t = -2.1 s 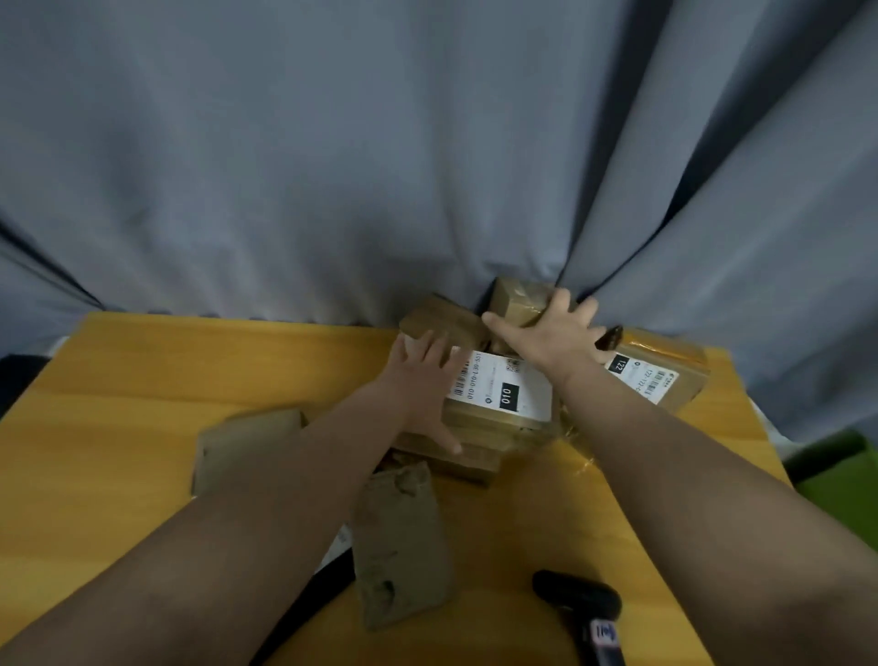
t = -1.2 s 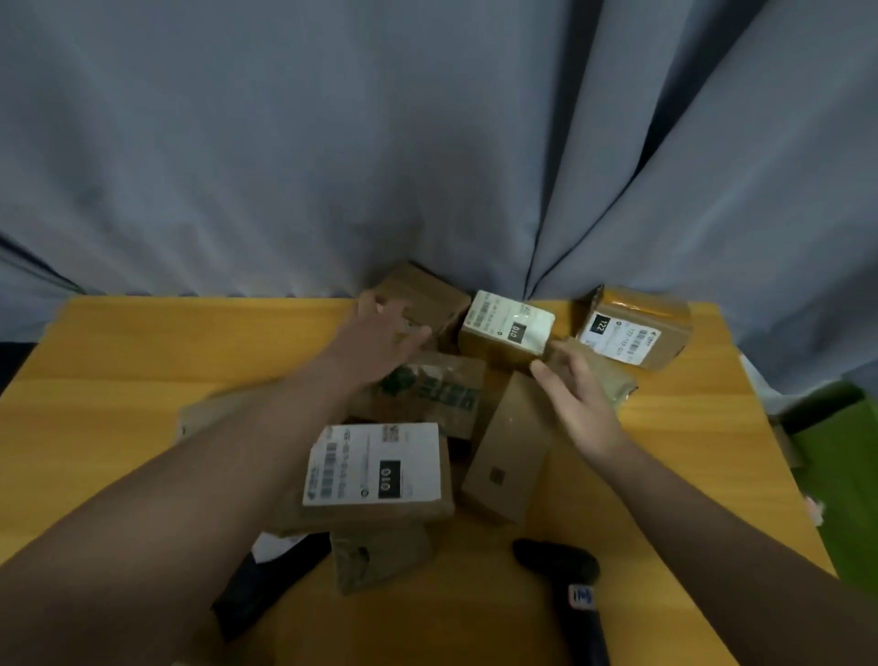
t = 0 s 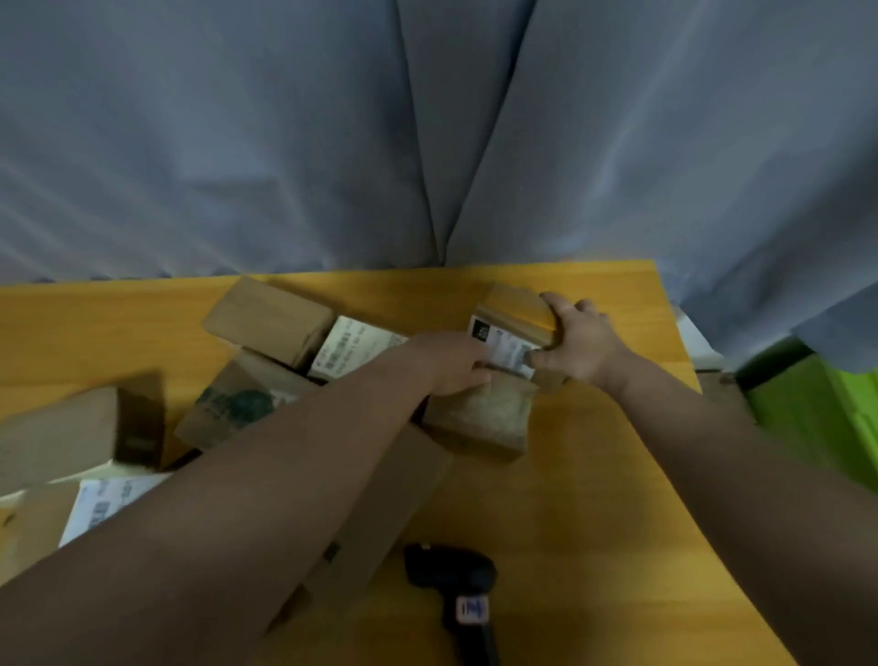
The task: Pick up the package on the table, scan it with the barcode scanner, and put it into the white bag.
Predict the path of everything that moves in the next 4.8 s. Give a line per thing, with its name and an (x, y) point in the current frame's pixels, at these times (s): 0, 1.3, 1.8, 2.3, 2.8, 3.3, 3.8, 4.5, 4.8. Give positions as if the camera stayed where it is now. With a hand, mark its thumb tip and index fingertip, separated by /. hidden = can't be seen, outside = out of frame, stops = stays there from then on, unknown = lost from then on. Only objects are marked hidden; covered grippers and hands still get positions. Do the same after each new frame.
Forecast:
cardboard box with orange tape, label 122: (514, 334) outside outside outside outside outside outside outside hidden
black barcode scanner: (460, 584) (455, 602) outside outside outside outside outside outside outside
left hand: (492, 370)/(480, 368) outside outside outside outside outside outside outside outside
right hand: (526, 355)/(541, 291) outside/(438, 659) outside outside outside outside outside outside outside

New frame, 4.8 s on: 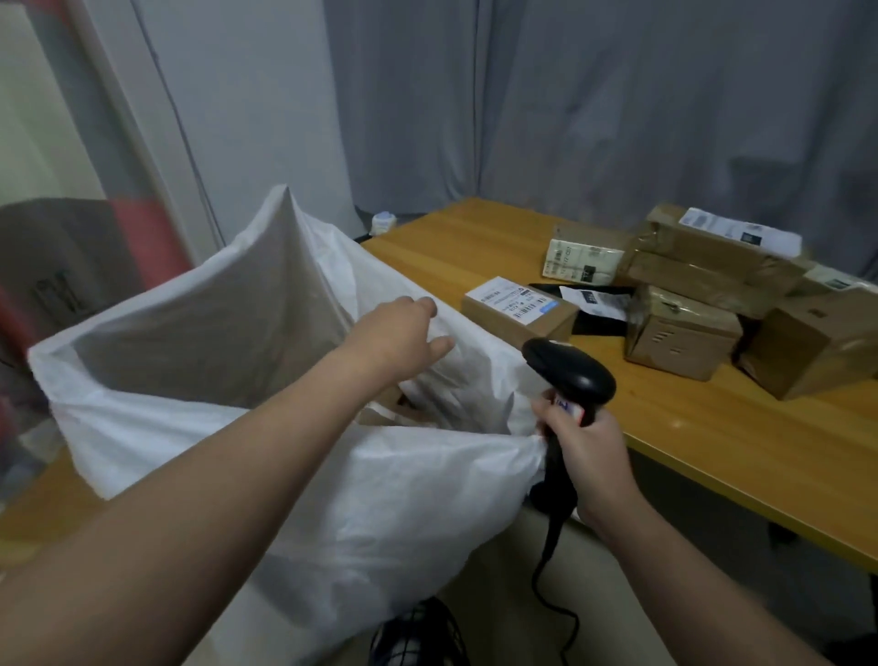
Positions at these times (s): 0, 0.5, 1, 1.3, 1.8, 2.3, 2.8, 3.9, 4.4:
cardboard box with blue-and-white label: (519, 313) (556, 344) (611, 385) (684, 421) (673, 379) (679, 385) (673, 384) (323, 293) (304, 364)
black barcode scanner: (568, 389) (648, 356) (707, 405) (788, 453) (823, 502) (850, 507) (863, 514) (428, 318) (412, 364)
large white woven bag: (288, 419) (323, 404) stops
left hand: (453, 333)/(430, 305) (564, 312)/(510, 279) (624, 373)/(579, 360) (651, 431)/(624, 421) (674, 425)/(622, 337) (685, 431)/(632, 337) (677, 429)/(623, 337) (329, 334)/(308, 268) (323, 397)/(295, 356)
right hand: (532, 400)/(538, 393) (615, 360)/(624, 352) (653, 401)/(666, 386) (721, 451)/(732, 427) (770, 500)/(773, 534) (789, 500)/(788, 528) (801, 501)/(794, 530) (407, 325)/(425, 329) (396, 370)/(407, 388)

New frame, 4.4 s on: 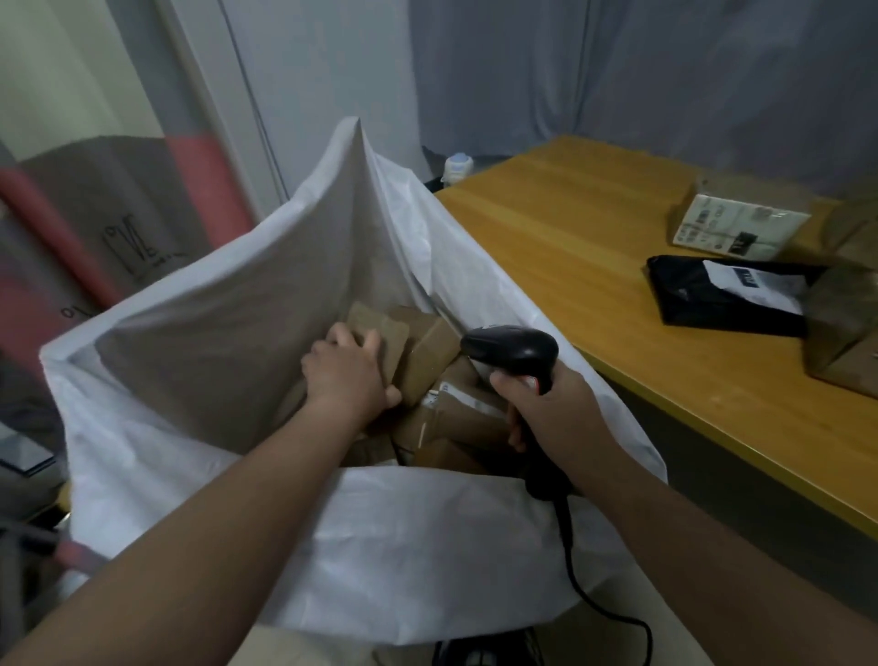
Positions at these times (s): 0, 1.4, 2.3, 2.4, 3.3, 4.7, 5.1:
large taped cardboard box, label 010: (853, 227) outside outside outside outside (418, 378) (390, 422)
black barcode scanner: (516, 365) outside outside outside outside (649, 537) (633, 507)
left hand: (395, 387)/(364, 334) outside/(868, 218) outside outside outside (440, 459)/(378, 377) (476, 401)/(438, 388)
right hand: (494, 372)/(507, 395) outside outside outside outside (613, 555)/(638, 536) (619, 559)/(629, 523)

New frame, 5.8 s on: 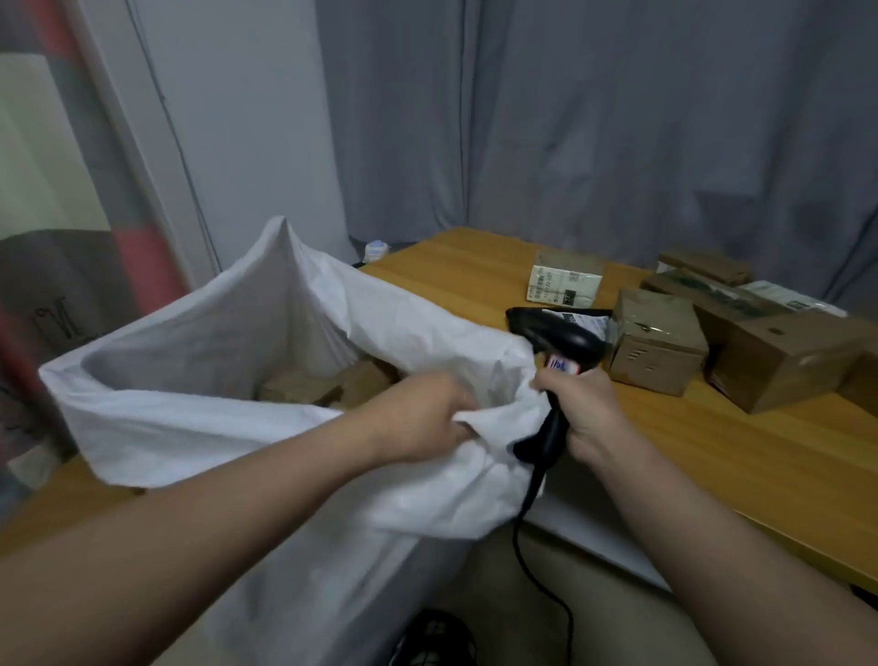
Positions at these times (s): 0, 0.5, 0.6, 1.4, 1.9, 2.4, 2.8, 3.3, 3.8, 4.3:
taped cardboard box, label 150: (657, 342) (657, 342) (657, 342) (675, 361) (685, 396) (684, 386) (672, 407) (680, 398) (681, 381) (683, 383)
black barcode scanner: (560, 352) (637, 388) (693, 397) (834, 453) (839, 460) (834, 461) (833, 464) (799, 463) (801, 477) (836, 453)
large white woven bag: (302, 433) (367, 411) stops
left hand: (479, 430)/(461, 442) (567, 418)/(537, 411) (603, 399)/(576, 388) (702, 396)/(675, 344) (657, 356)/(665, 337) (694, 364)/(685, 328) (757, 381)/(727, 337) (692, 413)/(635, 322) (701, 428)/(640, 382) (693, 421)/(663, 391)
right hand: (529, 388)/(534, 375) (599, 400)/(603, 393) (654, 398)/(652, 398) (790, 443)/(789, 456) (794, 449)/(791, 465) (788, 453)/(786, 470) (786, 455)/(781, 466) (743, 464)/(766, 435) (752, 479)/(756, 485) (785, 442)/(785, 474)

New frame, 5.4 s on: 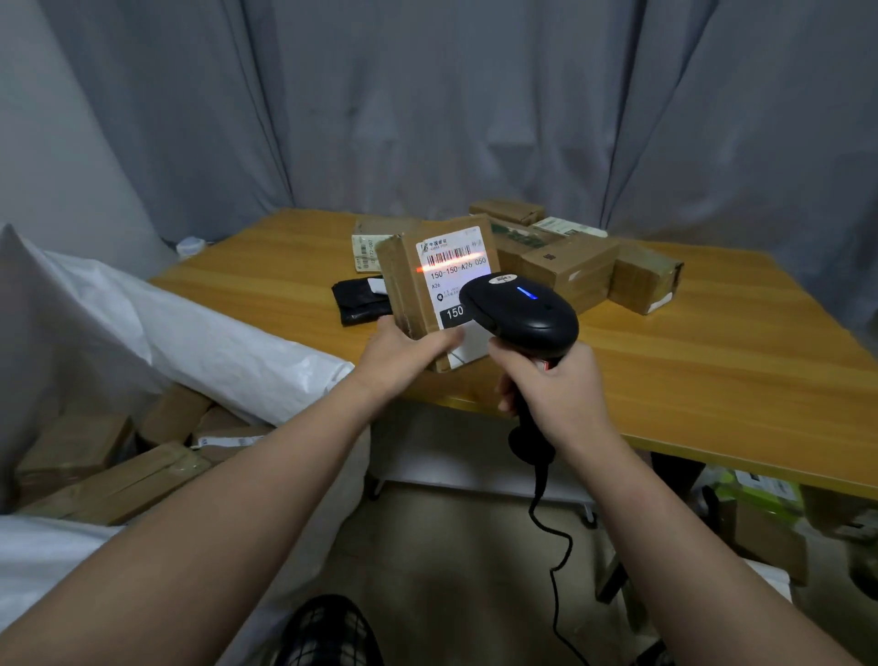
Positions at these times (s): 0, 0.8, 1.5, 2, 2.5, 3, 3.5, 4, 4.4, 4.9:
taped cardboard box, label 150: (442, 290) (188, 462) hidden hidden (228, 462) stops
black plastic mailer pouch: (361, 299) (361, 299) (395, 284) (431, 296) (467, 368) (486, 353) (484, 353) (463, 357) (458, 358) (453, 358)
black barcode scanner: (523, 330) (291, 403) (477, 327) (521, 339) (539, 364) (540, 375) (567, 377) (537, 389) (531, 392) (527, 407)
large white woven bag: (158, 439) (77, 505) (166, 443) stops
left hand: (465, 328)/(438, 314) (204, 445)/(171, 421) (385, 327)/(373, 285) (428, 326)/(433, 322) (482, 371)/(453, 368) (474, 370)/(465, 357) (446, 306)/(449, 317) (428, 305)/(433, 315) (424, 307)/(431, 314) (418, 307)/(428, 316)
right hand: (489, 344)/(494, 362) (270, 428)/(286, 412) (450, 333)/(454, 343) (495, 338)/(492, 351) (511, 362)/(511, 362) (495, 398)/(509, 368) (530, 387)/(549, 358) (498, 395)/(502, 403) (493, 399)/(496, 403) (488, 412)/(493, 413)

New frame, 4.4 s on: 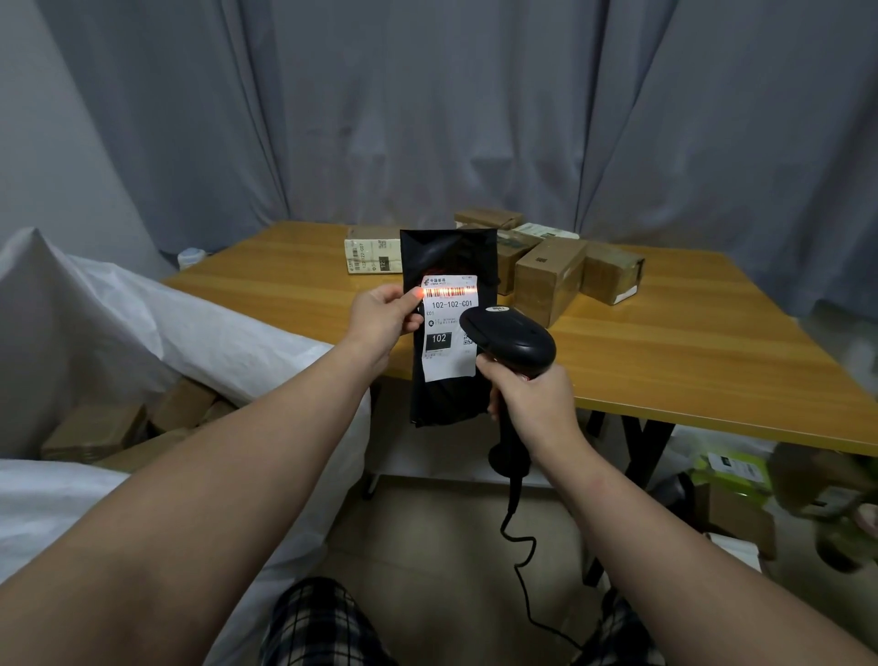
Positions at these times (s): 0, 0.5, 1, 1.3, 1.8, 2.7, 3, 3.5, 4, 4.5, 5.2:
black plastic mailer pouch: (449, 327) (445, 327) (455, 279) (470, 281) (451, 274) (421, 264) (222, 285) (133, 338) (118, 372) hidden hidden
long plain cardboard box: (549, 279) (549, 279) (549, 279) (549, 279) (549, 279) (549, 279) (549, 279) (549, 279) (549, 279) (551, 274) (499, 329)
black barcode scanner: (510, 353) (507, 364) (514, 336) (536, 295) (513, 325) (480, 310) (314, 327) (242, 336) (361, 289) (609, 290) (612, 337)
left hand: (418, 290)/(425, 296) (413, 290)/(422, 297) (417, 260)/(419, 267) (451, 258)/(447, 256) (426, 238)/(420, 240) (395, 219)/(391, 221) (184, 241)/(189, 241) (111, 359)/(101, 361) (305, 297)/(303, 288) (560, 279)/(538, 245) (472, 370)/(482, 311)
right hand: (479, 360)/(482, 364) (475, 370)/(479, 370) (479, 346)/(487, 346) (492, 301)/(523, 277) (481, 334)/(489, 327) (446, 322)/(453, 325) (284, 346)/(298, 352) (214, 349)/(227, 354) (333, 298)/(342, 308) (579, 290)/(583, 292) (581, 329)/(596, 319)

